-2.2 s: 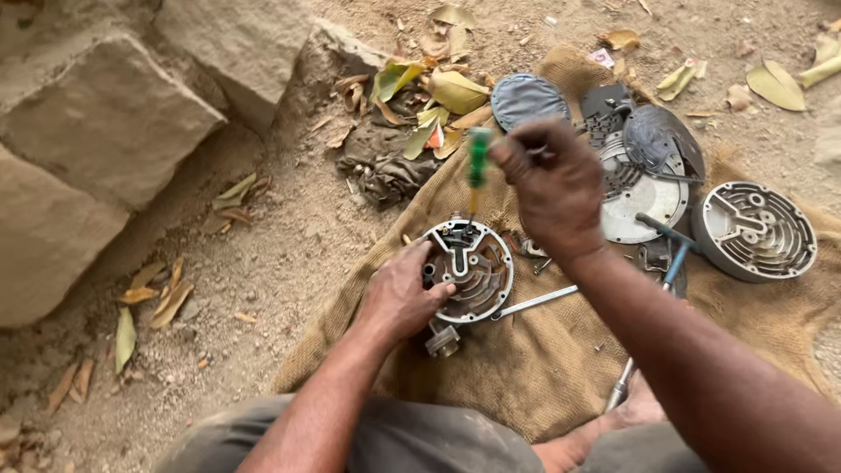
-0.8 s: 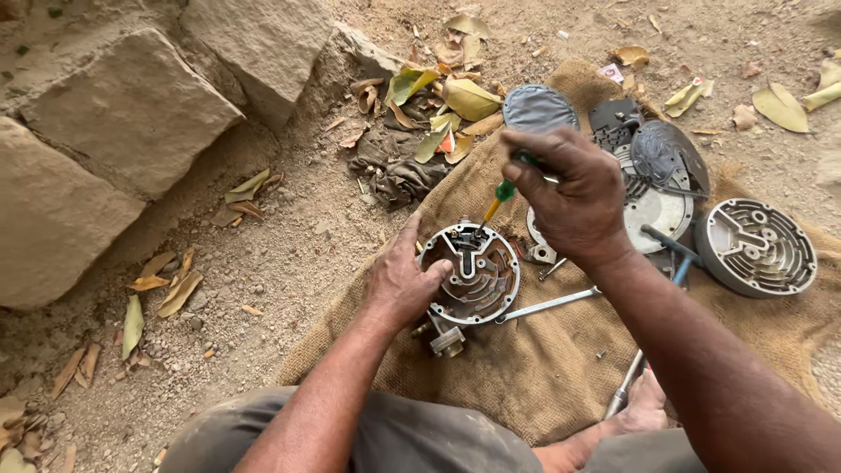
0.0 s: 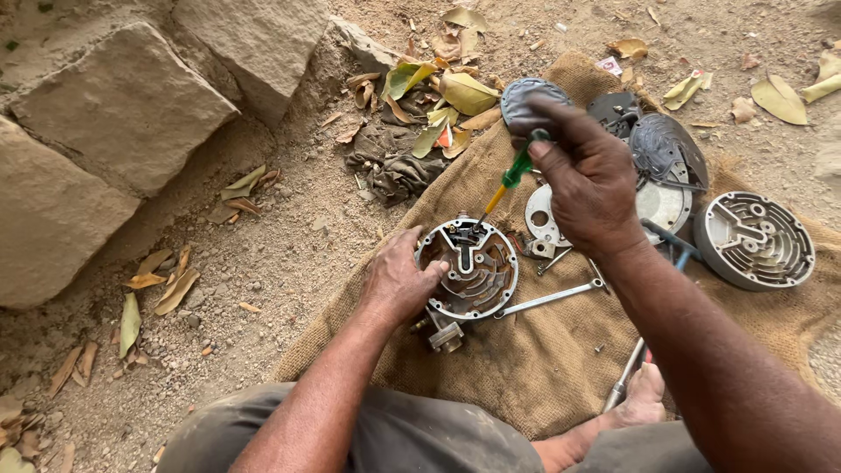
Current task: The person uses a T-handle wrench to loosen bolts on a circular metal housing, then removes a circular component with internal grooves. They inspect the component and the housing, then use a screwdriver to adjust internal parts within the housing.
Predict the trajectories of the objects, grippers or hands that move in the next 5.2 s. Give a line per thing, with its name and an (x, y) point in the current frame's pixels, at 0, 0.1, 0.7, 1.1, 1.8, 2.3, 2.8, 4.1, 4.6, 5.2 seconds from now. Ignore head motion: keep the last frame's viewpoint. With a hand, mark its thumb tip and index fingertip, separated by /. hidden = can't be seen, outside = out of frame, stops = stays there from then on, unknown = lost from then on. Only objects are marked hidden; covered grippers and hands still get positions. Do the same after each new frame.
left hand: (446, 266)/(412, 227) (445, 269)/(413, 230) (448, 274)/(419, 236) (447, 274)/(421, 237) (446, 275)/(422, 239) (448, 275)/(425, 241) (447, 276)/(426, 242) (447, 272)/(427, 237) (480, 237)/(476, 216) (478, 235)/(470, 230)
right hand: (530, 139)/(521, 116) (520, 147)/(518, 123) (535, 139)/(527, 114) (522, 153)/(517, 130) (535, 141)/(530, 125) (549, 139)/(538, 110) (549, 136)/(541, 111) (513, 153)/(499, 137) (514, 155)/(506, 142) (500, 154)/(494, 141)

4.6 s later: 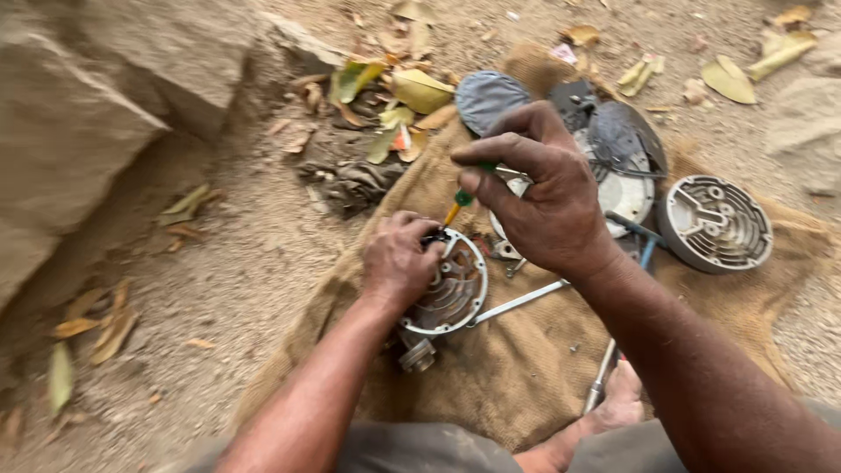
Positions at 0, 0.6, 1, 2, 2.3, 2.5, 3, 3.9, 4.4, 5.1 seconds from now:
left hand: (447, 244)/(441, 222) (445, 241)/(437, 236) (446, 241)/(436, 236) (418, 220)/(399, 200) (380, 319)/(351, 289) (412, 326)/(372, 270) (415, 331)/(364, 261) stops
right hand: (467, 163)/(458, 150) (451, 165)/(443, 152) (470, 158)/(450, 145) (463, 151)/(452, 134) (453, 145)/(449, 134) (454, 150)/(441, 124) (464, 151)/(447, 132) (464, 153)/(443, 133) (460, 159)/(443, 139) (472, 151)/(450, 131)

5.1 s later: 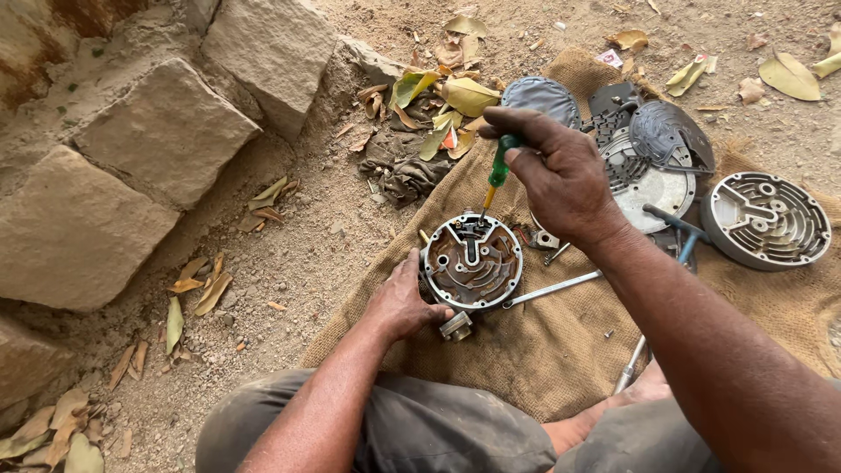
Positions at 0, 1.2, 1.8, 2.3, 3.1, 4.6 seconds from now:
green-handled screwdriver with yellow shaft: (495, 181) (498, 177) (481, 185) (476, 192) (475, 194) (446, 192)
left hand: (456, 315)/(409, 246) (454, 315)/(407, 247) (454, 315)/(407, 247) (454, 318)/(408, 248) (453, 319)/(408, 248) (466, 338)/(433, 250)
right hand: (505, 142)/(486, 126) (491, 168)/(486, 126) (477, 173)/(481, 129) (470, 182)/(471, 143) (471, 186)/(473, 145) (444, 114)/(437, 135)

